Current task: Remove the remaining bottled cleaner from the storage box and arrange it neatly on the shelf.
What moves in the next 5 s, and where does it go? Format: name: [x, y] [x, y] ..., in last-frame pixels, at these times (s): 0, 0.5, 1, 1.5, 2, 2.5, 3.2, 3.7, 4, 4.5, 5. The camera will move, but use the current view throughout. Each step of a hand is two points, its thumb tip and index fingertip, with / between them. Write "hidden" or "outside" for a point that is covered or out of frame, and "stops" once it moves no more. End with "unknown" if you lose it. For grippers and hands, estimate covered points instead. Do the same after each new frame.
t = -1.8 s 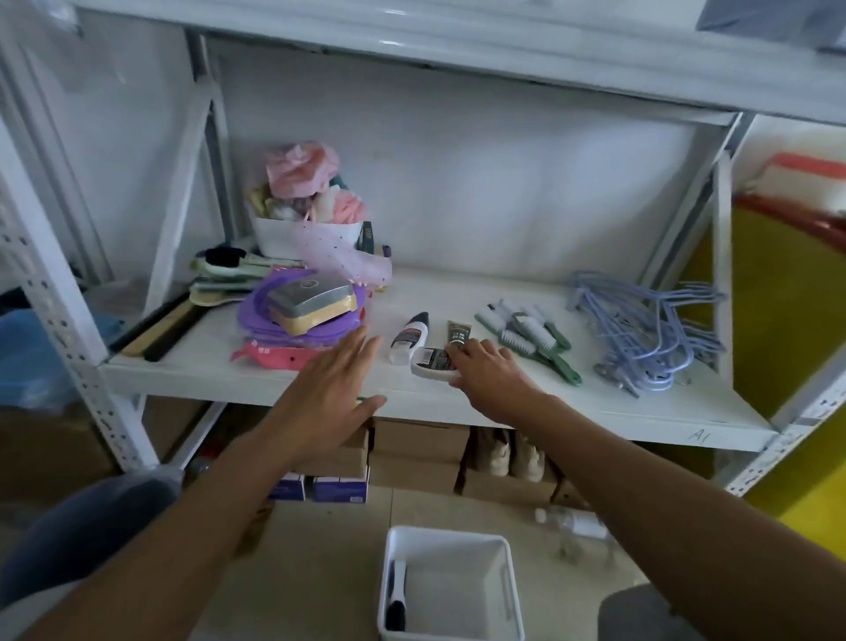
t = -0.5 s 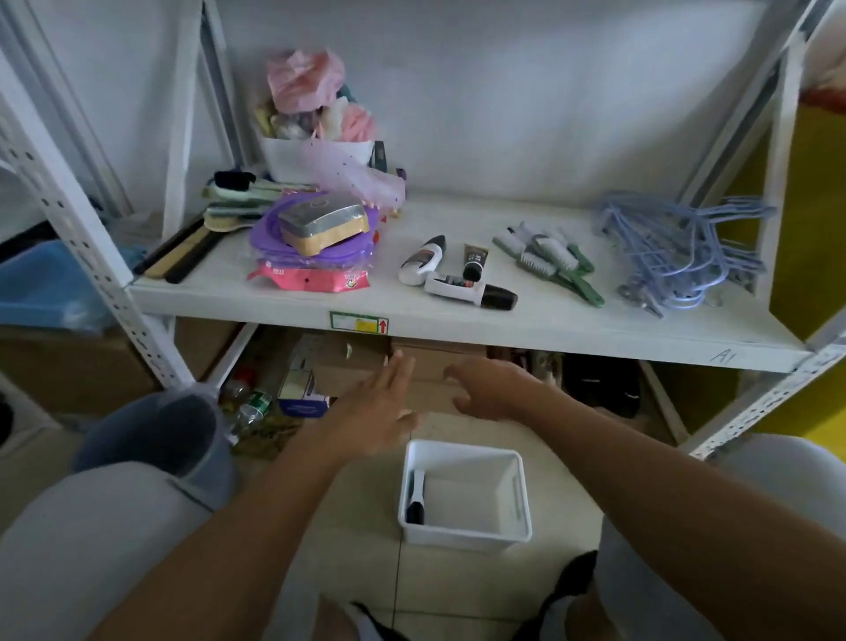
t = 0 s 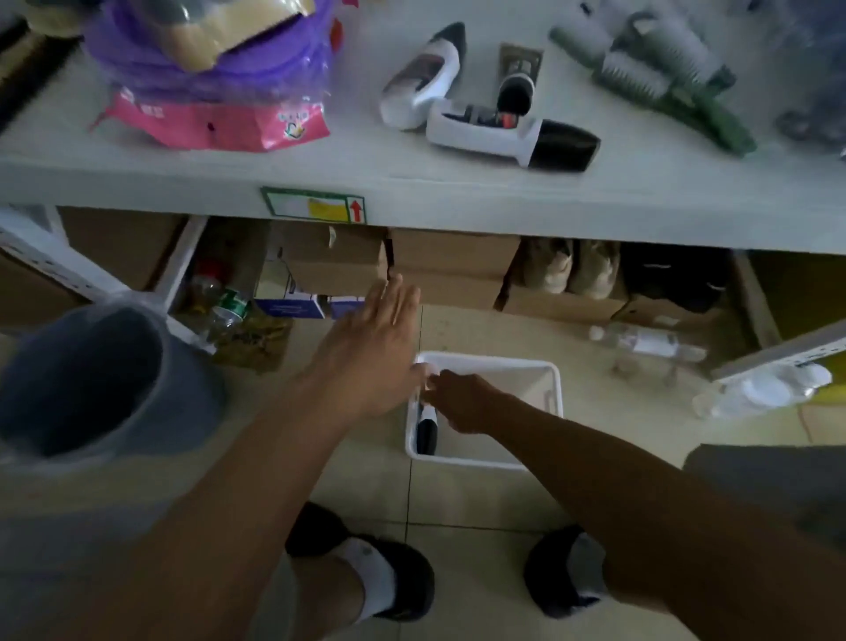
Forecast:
white cleaner bottle with black cap: [427, 428] [427, 422] [453, 345] [551, 193] [487, 148] [469, 97] [504, 111] [504, 111] [504, 111] [489, 109] [495, 101]
white cleaner bottle with black cap: [423, 77] [423, 77] [423, 77] [423, 77] [423, 77] [423, 77] [423, 77] [423, 77] [423, 77] [420, 89] [411, 92]
white cleaner bottle with black cap: [512, 135] [512, 135] [512, 135] [512, 135] [512, 135] [512, 135] [512, 135] [512, 135] [512, 135] [512, 135] [511, 13]
left hand: [433, 358]/[416, 275] [413, 358]/[404, 289] [402, 291]/[354, 234] [426, 230]/[344, 125] [433, 189]/[354, 95] [444, 136]/[380, 41] [491, 58]/outside [486, 11]/outside outside [431, 43]/[430, 43] [439, 47]/[400, 58]
right hand: [449, 404]/[426, 390] [455, 423]/[440, 414] [462, 354]/[453, 329] [543, 224]/[536, 148] [520, 167]/[495, 122] [504, 145]/[491, 48] [616, 64]/outside [532, 15]/outside [524, 12]/outside [491, 101]/[481, 26] [508, 103]/[487, 20]

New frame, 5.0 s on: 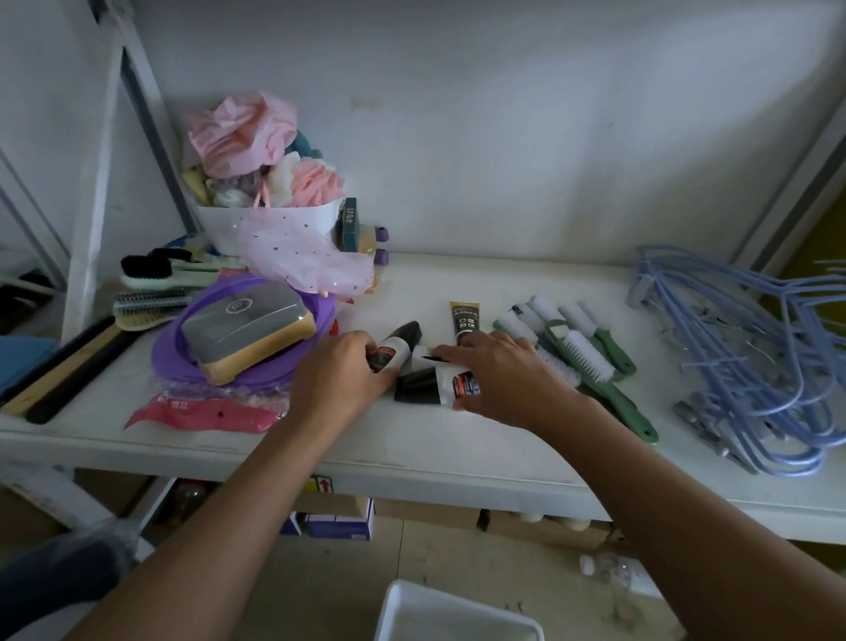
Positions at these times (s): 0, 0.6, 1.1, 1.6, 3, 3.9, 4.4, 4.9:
white cleaner bottle with black cap: [447, 386] [473, 341] [495, 322] [498, 309] [518, 347] [510, 348] [503, 345] [499, 347]
white cleaner bottle with black cap: [391, 352] [392, 359] [396, 365] [400, 369] [393, 358] [413, 357] stops
white cleaner bottle with black cap: [443, 359] [470, 326] [489, 302] [493, 291] [515, 300] stops
black and yellow tube: [465, 322] [466, 304] [481, 290] [483, 276] stops
bunch of green brushes: [587, 359] [598, 356] [607, 346] [615, 344] [618, 337] stops
left hand: [400, 358]/[371, 364] [391, 373]/[374, 364] [419, 395]/[383, 358] [423, 400]/[379, 362] [388, 395]/[380, 359] [421, 385]/[405, 343] [415, 381]/[416, 333] [412, 379]/[404, 338]
right hand: [453, 395]/[436, 340] [485, 355]/[491, 299] [518, 339]/[509, 281] [527, 329]/[514, 275] [510, 391]/[512, 336] [493, 365]/[521, 322] [507, 344]/[504, 311] [491, 390]/[496, 327]

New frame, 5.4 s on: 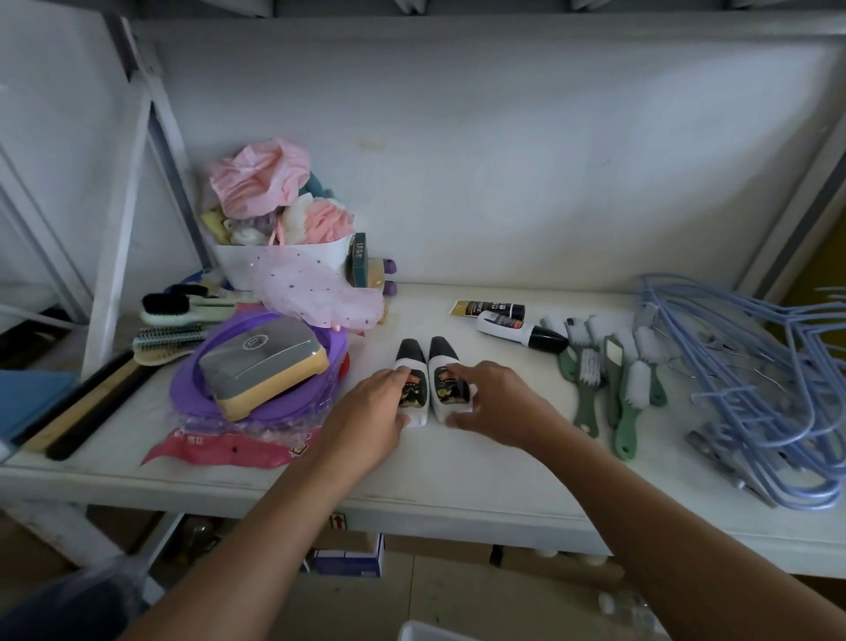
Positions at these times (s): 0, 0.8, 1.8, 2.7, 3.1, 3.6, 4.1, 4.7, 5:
white cleaner bottle with black cap: [448, 381] [452, 358] [445, 338] [468, 327] [461, 321] [454, 321] [465, 321] [479, 323] [479, 323]
white cleaner bottle with black cap: [411, 382] [417, 357] [419, 359] [424, 327] [422, 320] [416, 319] [419, 319] stops
left hand: [407, 410]/[407, 362] [424, 381]/[415, 341] [419, 382]/[414, 367] [416, 361]/[412, 327] [414, 357]/[414, 327] [421, 352]/[416, 322] [420, 352]/[416, 322] [423, 357]/[419, 325] [421, 357]/[412, 320]
right hand: [444, 415]/[445, 363] [432, 385]/[451, 361] [439, 358]/[438, 349] [461, 354]/[469, 333] [459, 349]/[464, 329] [453, 351]/[456, 328] [463, 349]/[466, 324] [478, 356]/[482, 328] [523, 345]/[524, 318]

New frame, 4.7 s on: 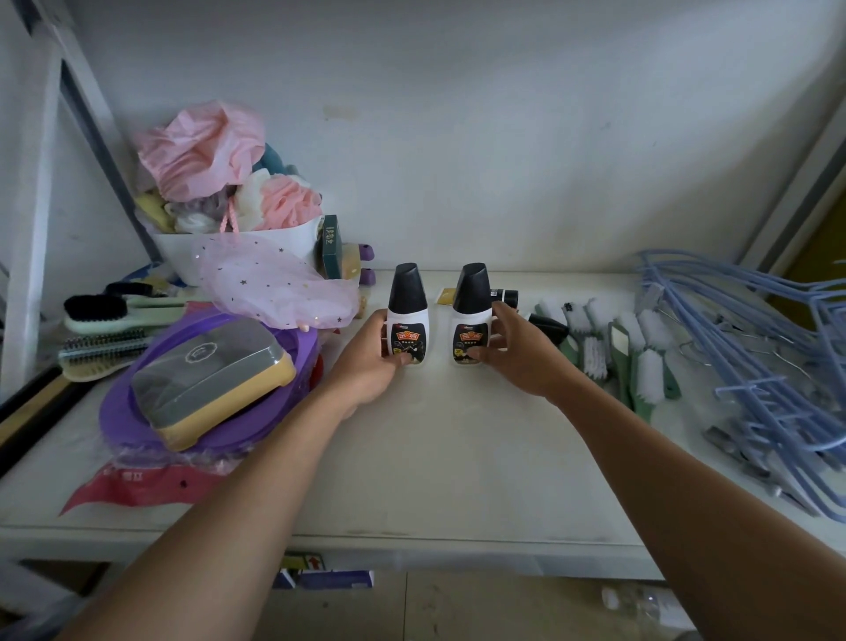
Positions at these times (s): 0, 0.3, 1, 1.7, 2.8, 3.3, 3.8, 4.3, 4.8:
white cleaner bottle with black cap: [535, 325] [535, 325] [535, 325] [535, 325] [535, 325] [518, 325] [529, 325] [567, 328] [556, 322]
green brush with white bristles: [595, 362] [595, 362] [614, 401] [609, 435] [611, 427] stops
bunch of green brushes: [634, 354] [634, 354] [644, 384] [660, 416] [678, 426] [686, 450] stops
left hand: [408, 357]/[402, 319] [405, 358]/[393, 314] [402, 424]/[386, 353] [547, 525]/[564, 463] [533, 508]/[547, 449] [528, 487]/[539, 425] [476, 433]/[487, 368] [491, 432]/[493, 370] [490, 437]/[492, 383]
right hand: [470, 353]/[474, 321] [521, 338]/[521, 306] [558, 354]/[571, 318] [576, 379]/[587, 346] [597, 359]/[617, 359] [533, 350]/[518, 310] [539, 348]/[537, 318] [553, 309]/[573, 279] [556, 354]/[554, 319]

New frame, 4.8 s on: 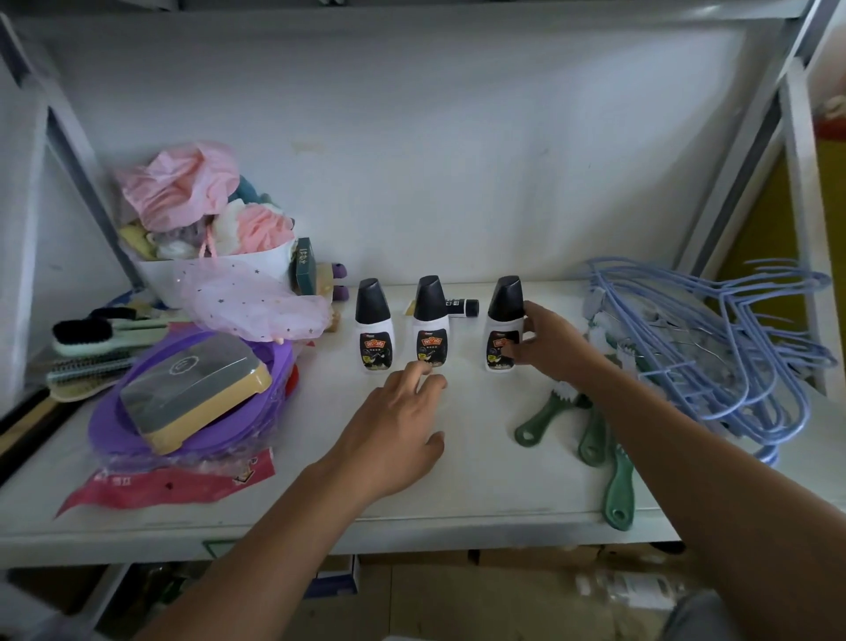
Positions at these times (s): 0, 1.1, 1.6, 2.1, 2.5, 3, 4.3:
white cleaner bottle with black cap: [502, 324] [489, 318] stops
black and yellow tube: [453, 308] [453, 308] [453, 308] [453, 308] [453, 308] [515, 318] [545, 318]
left hand: [445, 426]/[446, 379] [410, 419]/[413, 376] [408, 419]/[411, 376] [399, 383]/[409, 362] [422, 397]/[436, 376] [424, 415]/[437, 390] [428, 421]/[439, 397]
right hand: [506, 353]/[503, 322] [497, 350]/[490, 319] [513, 354]/[493, 327] [496, 298]/[475, 289] [473, 305]/[467, 304] [539, 320]/[531, 300] [530, 353]/[550, 318]

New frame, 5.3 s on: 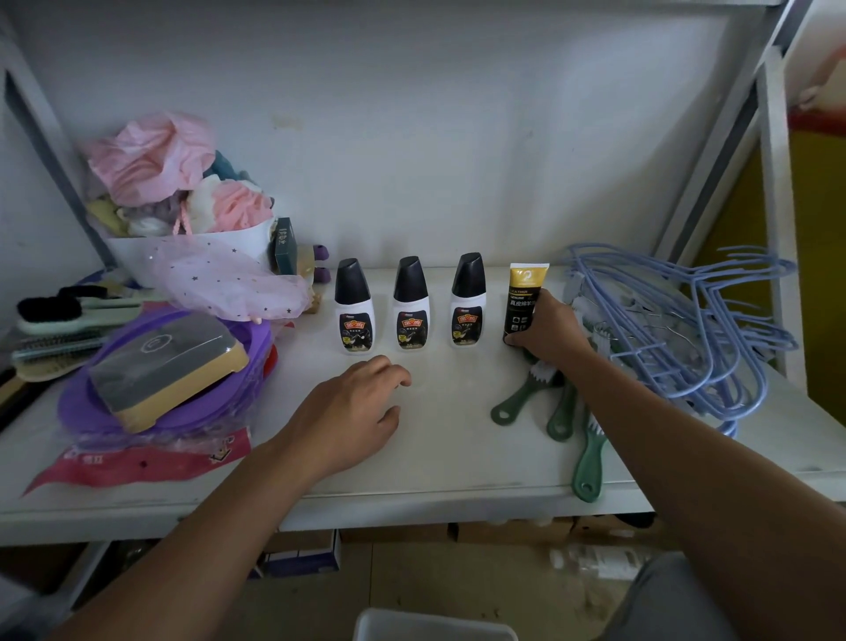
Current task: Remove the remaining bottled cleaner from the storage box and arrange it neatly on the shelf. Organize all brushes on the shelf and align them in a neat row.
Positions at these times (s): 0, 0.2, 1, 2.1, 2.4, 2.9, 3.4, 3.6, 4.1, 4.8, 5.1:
black and yellow tube: [524, 303] [523, 303] [513, 327] [508, 320] [521, 304] stops
green brush with white bristles: [525, 391] [525, 391] [525, 391] [525, 391] [525, 391] [525, 391] [525, 391] [537, 377] [530, 381] [352, 425] [322, 410]
left hand: [400, 400]/[412, 374] [402, 401]/[413, 374] [493, 395]/[483, 373] [482, 328]/[496, 336] [452, 346]/[466, 350] [445, 363]/[463, 374] [472, 390]/[491, 391] [527, 394]/[511, 388] [525, 393]/[507, 388] [357, 427]/[338, 424] [321, 411]/[308, 418]
right hand: [507, 340]/[529, 305] [506, 340]/[528, 305] [559, 340]/[577, 312] [510, 337]/[514, 318] [518, 316]/[519, 299] [516, 327]/[526, 297] [522, 327]/[529, 296] [553, 319]/[543, 283] [573, 326]/[556, 300] [477, 382]/[459, 392] [450, 386]/[431, 388]

